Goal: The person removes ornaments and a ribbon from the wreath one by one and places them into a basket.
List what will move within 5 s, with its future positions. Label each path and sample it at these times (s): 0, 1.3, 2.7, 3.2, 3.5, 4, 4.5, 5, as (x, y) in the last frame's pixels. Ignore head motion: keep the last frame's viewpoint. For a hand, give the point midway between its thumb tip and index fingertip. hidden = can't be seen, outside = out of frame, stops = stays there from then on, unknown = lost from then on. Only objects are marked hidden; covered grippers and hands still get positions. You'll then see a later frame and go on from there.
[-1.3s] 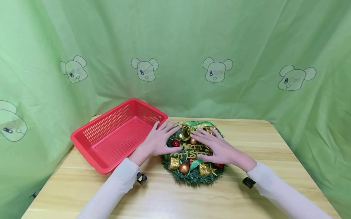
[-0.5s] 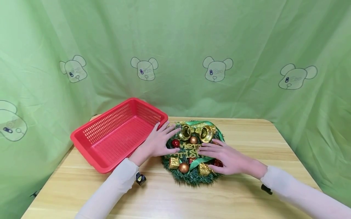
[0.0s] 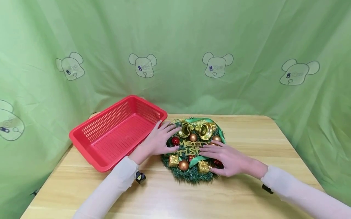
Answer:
copper ball ornament: (184, 165) (184, 165) (184, 163) (182, 154) (180, 150) (175, 144) (174, 141) (169, 134)
left hand: (189, 137) (196, 159) (193, 163) (191, 154) (189, 150) (185, 143) (183, 140) (178, 133)

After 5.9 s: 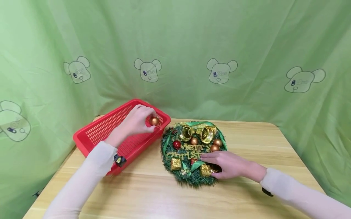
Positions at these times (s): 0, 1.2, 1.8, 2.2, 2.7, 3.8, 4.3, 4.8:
copper ball ornament: (155, 121) (139, 107) (136, 115) (135, 119) (135, 122) (135, 125) stops
left hand: (164, 122) (149, 108) (147, 116) (146, 118) (145, 121) stops

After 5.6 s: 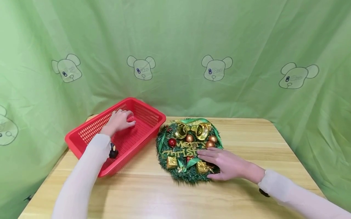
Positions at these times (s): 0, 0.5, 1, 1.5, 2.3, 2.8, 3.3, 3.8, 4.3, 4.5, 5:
left hand: (143, 118) (147, 111) (158, 106) (169, 114) (181, 135) (182, 141) stops

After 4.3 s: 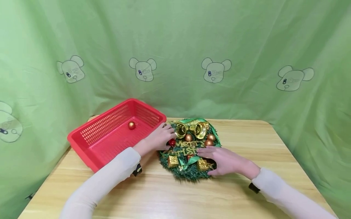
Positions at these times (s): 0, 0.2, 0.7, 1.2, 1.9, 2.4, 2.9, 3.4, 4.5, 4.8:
shiny red ball ornament: (172, 143) (171, 143) (172, 143) (173, 141) (169, 131) (160, 120) (150, 113) (140, 111) (124, 121) (125, 123)
left hand: (181, 142) (182, 142) (181, 142) (182, 141) (178, 131) (169, 120) (159, 113) (149, 111) (134, 122) (135, 121)

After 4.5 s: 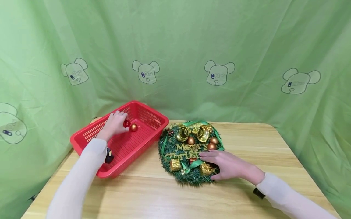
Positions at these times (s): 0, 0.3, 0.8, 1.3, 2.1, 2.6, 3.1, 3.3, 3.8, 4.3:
left hand: (137, 124) (138, 123) (138, 124) (138, 125) (138, 126) (139, 124) (138, 117) (139, 114) (155, 108) (182, 117)

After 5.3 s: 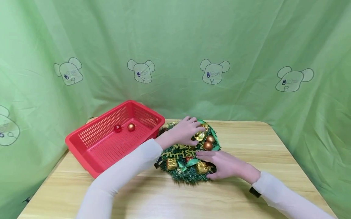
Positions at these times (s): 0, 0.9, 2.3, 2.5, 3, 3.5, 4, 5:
copper ball ornament: (208, 146) (208, 145) (203, 142) (200, 138) (188, 129) (176, 126) (163, 125) (160, 123)
left hand: (210, 136) (218, 145) (212, 141) (209, 137) (197, 129) (186, 125) (172, 124) (169, 122)

